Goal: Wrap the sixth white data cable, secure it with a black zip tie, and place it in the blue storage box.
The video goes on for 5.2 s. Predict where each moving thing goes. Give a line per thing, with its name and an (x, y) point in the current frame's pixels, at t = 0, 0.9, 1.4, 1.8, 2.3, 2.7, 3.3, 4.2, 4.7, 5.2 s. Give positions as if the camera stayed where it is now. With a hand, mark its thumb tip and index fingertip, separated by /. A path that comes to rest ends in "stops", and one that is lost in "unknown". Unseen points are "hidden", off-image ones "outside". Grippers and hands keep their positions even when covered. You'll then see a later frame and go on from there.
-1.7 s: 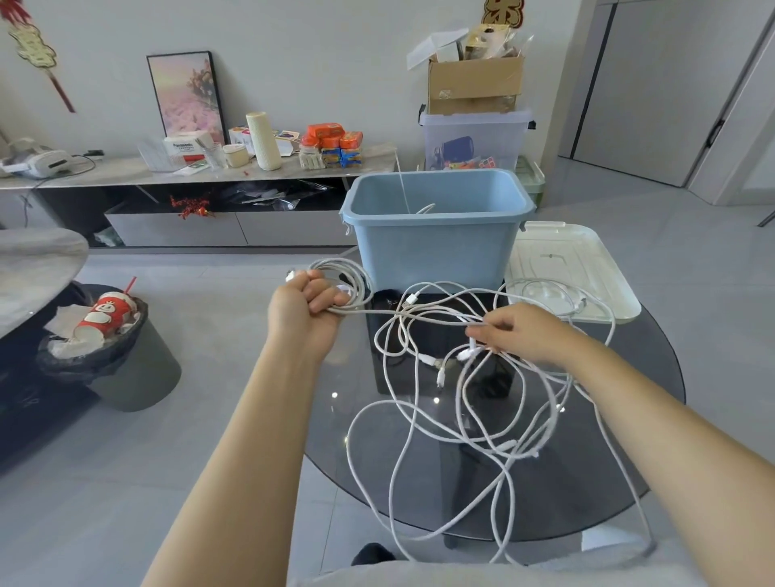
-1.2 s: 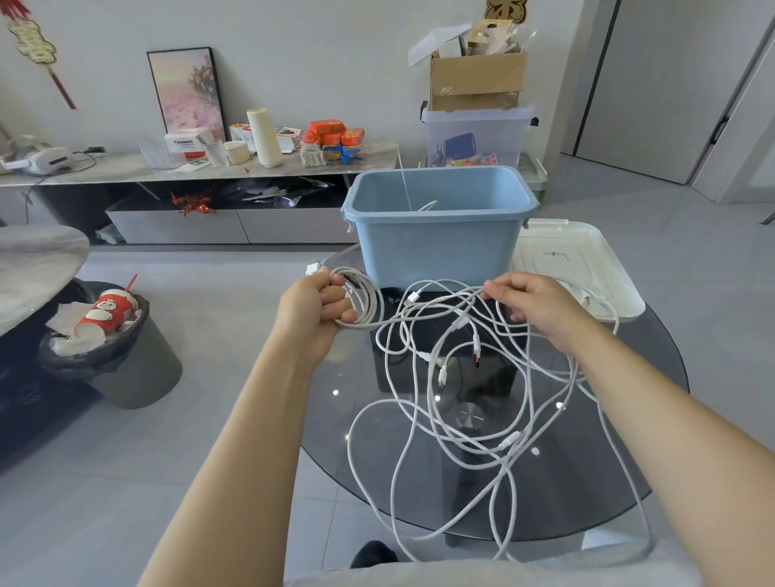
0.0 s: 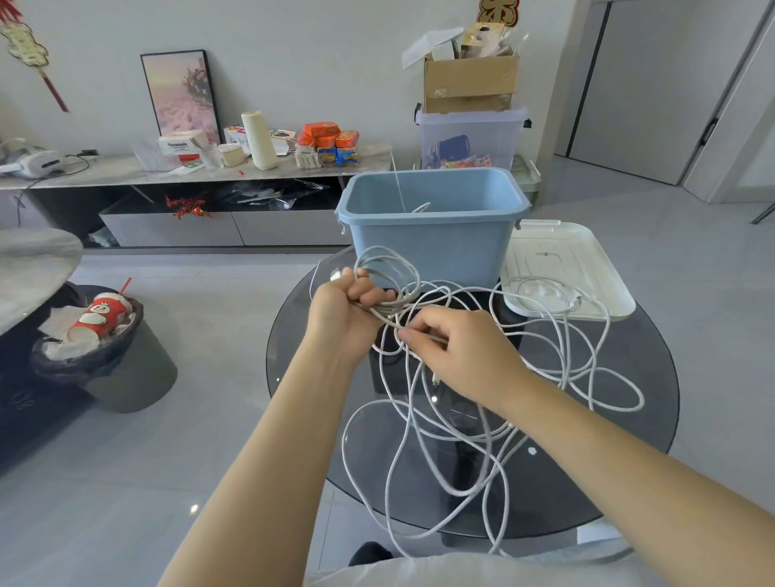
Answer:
white USB data cable: (390, 281) (414, 309) (376, 285) (414, 318) (408, 311) (389, 293) (400, 324) (369, 306) (378, 294) (410, 317)
left hand: (355, 271)/(360, 276) (405, 274)/(413, 299) (342, 267)/(347, 276) (405, 283)/(412, 309) (398, 278)/(412, 295) (352, 261)/(362, 279) (385, 278)/(390, 302) (349, 277)/(365, 291) (340, 263)/(356, 275) (408, 287)/(415, 316)
right hand: (396, 327)/(403, 344) (478, 269)/(464, 282) (474, 294)/(489, 316) (483, 264)/(471, 283) (413, 310)/(400, 302) (425, 340)/(458, 386) (466, 303)/(481, 319) (434, 331)/(465, 371) (432, 356)/(439, 374) (460, 306)/(448, 315)

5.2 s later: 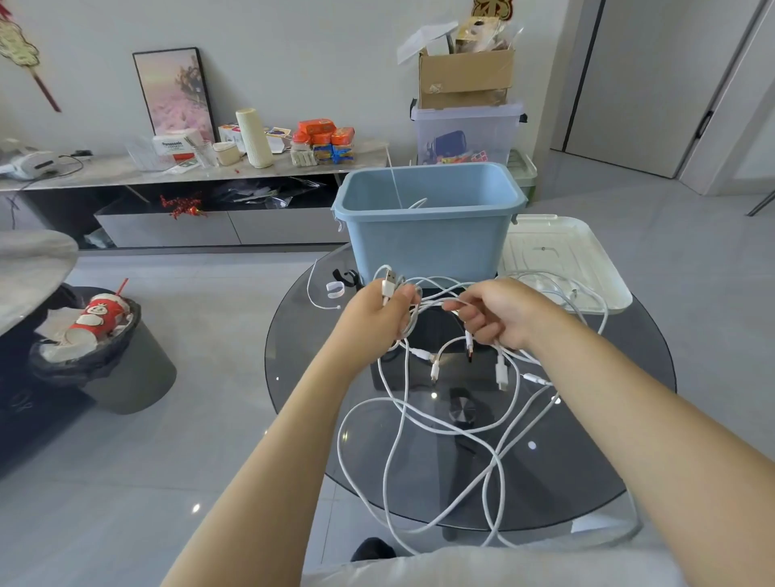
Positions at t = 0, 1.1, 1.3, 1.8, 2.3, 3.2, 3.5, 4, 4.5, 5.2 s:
white USB data cable: (408, 312) (442, 333) (429, 333) (424, 330) (427, 353) (394, 323) (335, 335) (313, 338) (351, 347) (360, 335)
thin white zip tie: (308, 288) (308, 288) (308, 288) (308, 288) (308, 288) (308, 288) (308, 288) (300, 291) (366, 312) (445, 312)
left hand: (406, 282)/(413, 311) (432, 307)/(424, 315) (429, 305)/(429, 319) (397, 293)/(395, 271) (415, 309)/(409, 274) (365, 289)/(375, 318) (304, 308)/(307, 329) (281, 318)/(285, 331) (327, 315)/(330, 336) (336, 312)/(342, 329)
right hand: (458, 301)/(446, 310) (426, 277)/(411, 307) (427, 273)/(431, 305) (432, 261)/(409, 270) (420, 279)/(410, 293) (402, 276)/(401, 287) (360, 301)/(349, 301) (330, 304)/(330, 308) (425, 310)/(419, 314) (489, 315)/(480, 321)

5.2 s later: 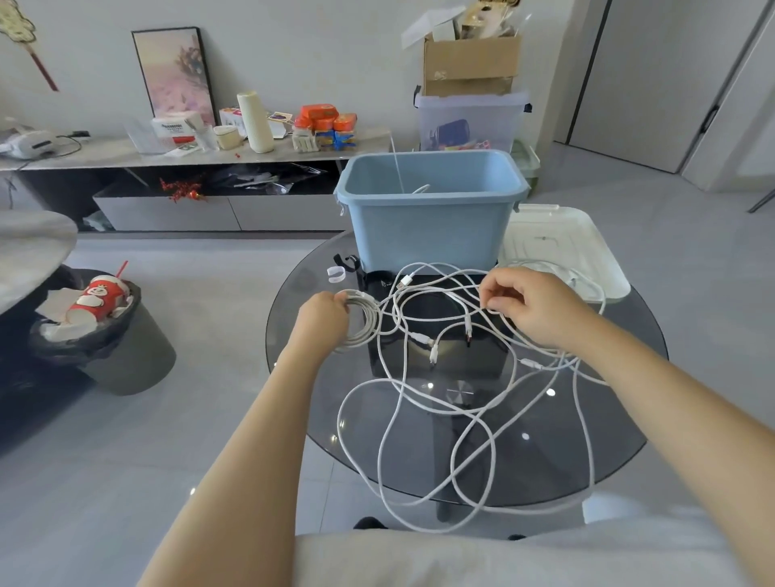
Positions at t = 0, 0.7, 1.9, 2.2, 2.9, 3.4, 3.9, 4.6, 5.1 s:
white USB data cable: (361, 318) (389, 308) (465, 332) (461, 333) (440, 303) (454, 319) (429, 292) (414, 288) (426, 303)
thin white zip tie: (446, 294) (429, 290) (474, 269) (473, 265) (436, 288) (438, 284) (398, 278) (393, 279) (413, 293)
left hand: (337, 295)/(342, 313) (361, 277)/(365, 291) (457, 279)/(444, 306) (466, 280)/(457, 302) (412, 262)/(424, 295) (430, 278)/(452, 301) (413, 268)/(428, 289) (393, 258)/(407, 280) (408, 261)/(425, 299)
right hand: (489, 299)/(480, 305) (467, 299)/(461, 304) (470, 268)/(474, 255) (471, 264)/(474, 244) (446, 288)/(453, 274) (454, 276)/(452, 275) (409, 328)/(429, 327) (420, 309)/(437, 312) (450, 285)/(454, 296)

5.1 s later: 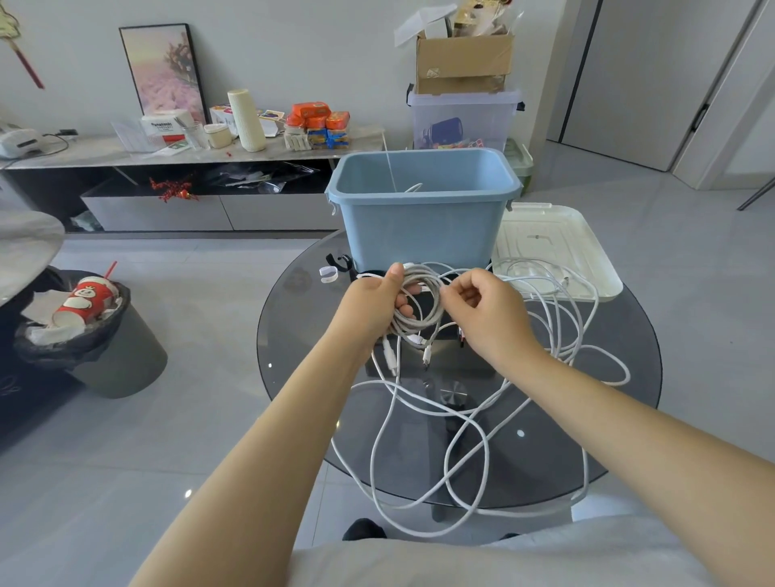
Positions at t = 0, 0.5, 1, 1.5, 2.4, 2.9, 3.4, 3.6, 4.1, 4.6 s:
white USB data cable: (419, 303) (418, 311) (423, 328) (422, 322) (420, 315) (424, 321) (437, 342) (433, 344) (426, 333) (424, 338)
thin white zip tie: (406, 293) (401, 298) (406, 315) (392, 271) (389, 263) (399, 268) (444, 293) (428, 283) (422, 276) (438, 276)
left hand: (400, 260)/(418, 300) (400, 266)/(409, 301) (418, 287)/(422, 325) (414, 281)/(405, 316) (408, 261)/(397, 289) (408, 273)/(404, 289) (433, 297)/(428, 310) (425, 305)/(422, 315) (412, 288)/(414, 298) (423, 312)/(416, 305)
right hand: (443, 285)/(447, 296) (446, 270)/(424, 274) (456, 271)/(451, 263) (462, 272)/(436, 261) (404, 297)/(415, 304) (409, 299)/(405, 304) (448, 273)/(453, 264) (442, 264)/(417, 263) (417, 281)/(410, 279) (468, 235)/(456, 249)

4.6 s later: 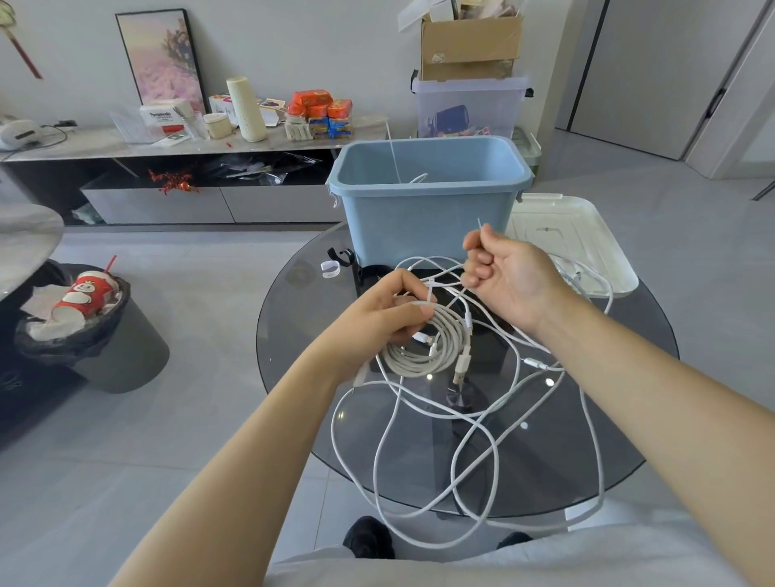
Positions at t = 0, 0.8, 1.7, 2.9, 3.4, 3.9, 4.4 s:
white USB data cable: (431, 339) (425, 337) (422, 340) (420, 343) (421, 341) (414, 335) (415, 335)
thin white zip tie: (446, 274) (431, 287) (432, 286) (426, 288) (425, 287) (419, 279) (421, 278)
left hand: (430, 311)/(422, 304) (427, 291)/(425, 299) (432, 304)/(421, 300) (425, 304)/(414, 303) (426, 303)/(412, 307) (417, 290)/(410, 303) (423, 288)/(426, 287)
right hand: (478, 229)/(464, 244) (424, 280)/(431, 282) (430, 268)/(434, 289) (424, 275)/(430, 292) (426, 271)/(433, 289) (420, 270)/(424, 286) (422, 262)/(415, 280)

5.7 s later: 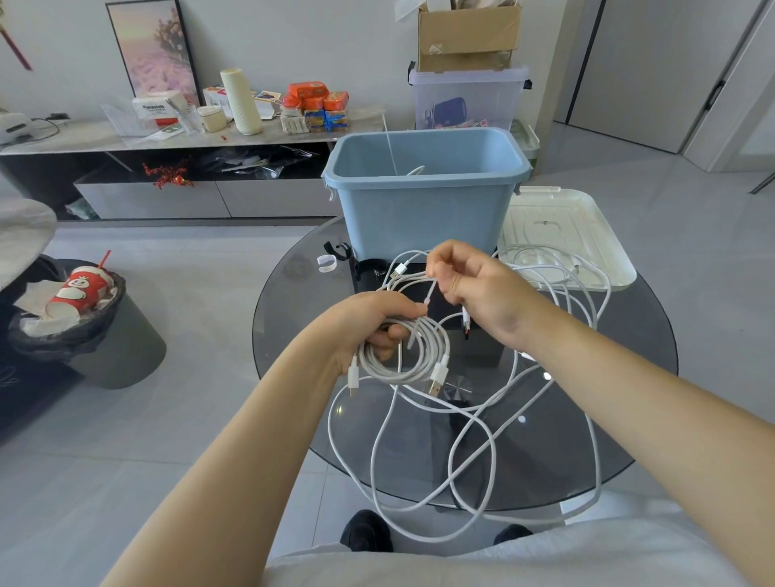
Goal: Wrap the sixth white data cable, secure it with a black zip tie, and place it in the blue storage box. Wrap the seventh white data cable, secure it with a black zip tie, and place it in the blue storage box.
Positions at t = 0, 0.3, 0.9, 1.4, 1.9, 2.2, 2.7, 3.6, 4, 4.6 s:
white USB data cable: (409, 350) (401, 333) (396, 316) (392, 307) (390, 245) (421, 132) (407, 166) (410, 179) (388, 170) (388, 170)
thin white zip tie: (430, 292) (418, 278) (425, 271) (427, 272) (431, 264) (451, 185) hidden hidden hidden hidden
left hand: (422, 312)/(403, 319) (402, 293)/(401, 283) (388, 282)/(405, 275) (373, 284)/(390, 272) (396, 252)/(381, 226) (420, 143)/(421, 118) (394, 159)/(399, 146) (402, 158)/(403, 162) (376, 181)/(381, 186) (396, 336)/(400, 317)
right hand: (425, 268)/(426, 275) (443, 238)/(448, 242) (448, 230)/(453, 238) (477, 233)/(470, 240) (457, 263)/(441, 247) (454, 150)/(447, 127) (453, 161)/(443, 161) (426, 155)/(418, 154) (413, 191)/(400, 187) (424, 332)/(425, 328)

